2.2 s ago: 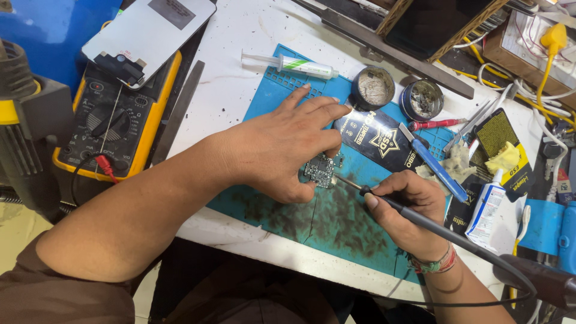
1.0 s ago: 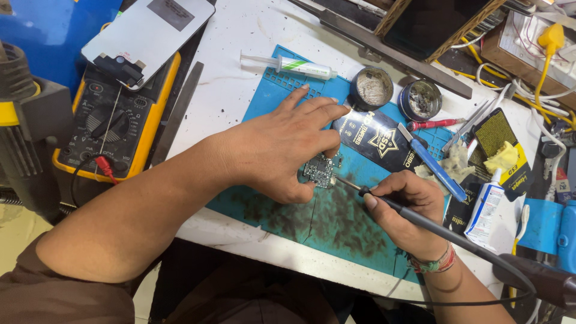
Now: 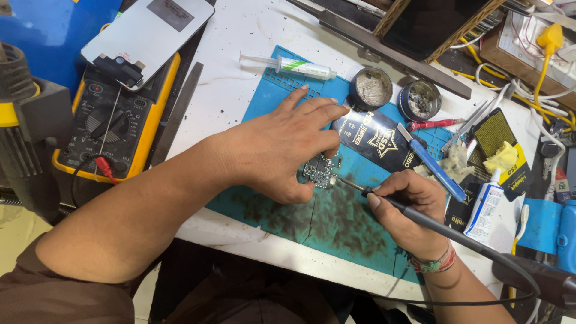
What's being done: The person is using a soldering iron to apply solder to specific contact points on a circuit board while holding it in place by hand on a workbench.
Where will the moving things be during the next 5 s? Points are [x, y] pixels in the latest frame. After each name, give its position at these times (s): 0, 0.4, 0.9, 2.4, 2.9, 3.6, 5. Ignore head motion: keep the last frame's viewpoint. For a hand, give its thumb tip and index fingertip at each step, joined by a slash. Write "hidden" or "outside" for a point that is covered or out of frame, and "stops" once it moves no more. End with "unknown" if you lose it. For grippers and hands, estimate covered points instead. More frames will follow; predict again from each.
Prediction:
left hand: [300, 189]/[318, 158] [298, 189]/[319, 158] [298, 190]/[318, 158] [310, 194]/[325, 146] [307, 193]/[323, 155] stops

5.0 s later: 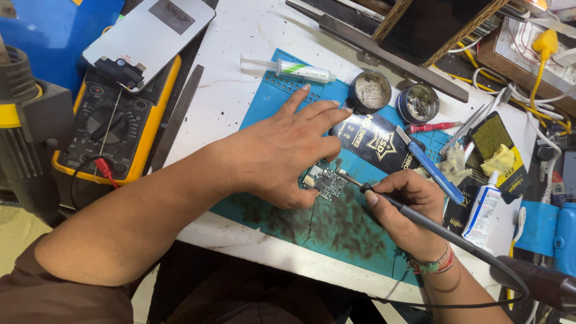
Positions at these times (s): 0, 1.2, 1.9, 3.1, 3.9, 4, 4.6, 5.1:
small green circuit board: [325, 180] [324, 179] [325, 180] [325, 179] [323, 184] [322, 177] [327, 166] [327, 162]
left hand: [307, 194]/[319, 160] [306, 194]/[319, 160] [308, 195]/[319, 159] [301, 197]/[322, 151] [302, 204]/[318, 163] [299, 195]/[324, 159] [301, 185]/[333, 152] [304, 187]/[323, 140]
right hand: [372, 195]/[377, 191] [372, 193]/[377, 190] [373, 194]/[378, 190] [377, 188]/[383, 184] [386, 186]/[391, 184] [387, 188]/[393, 185] [370, 202]/[378, 201] [370, 202]/[378, 201]

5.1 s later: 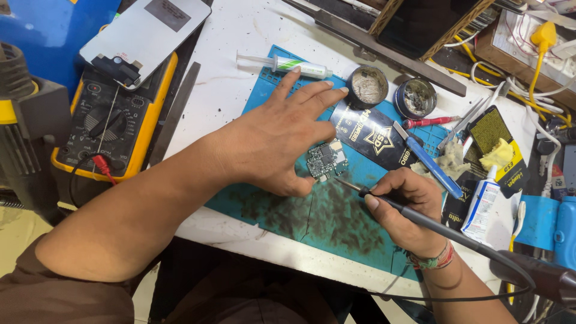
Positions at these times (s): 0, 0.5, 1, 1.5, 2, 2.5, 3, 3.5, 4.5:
left hand: [304, 184]/[323, 137] [302, 186]/[328, 136] [301, 183]/[329, 143] [303, 181]/[323, 144] [302, 181]/[318, 148] stops
right hand: [371, 199]/[379, 198] [367, 201]/[374, 199] [364, 201]/[370, 195] stops

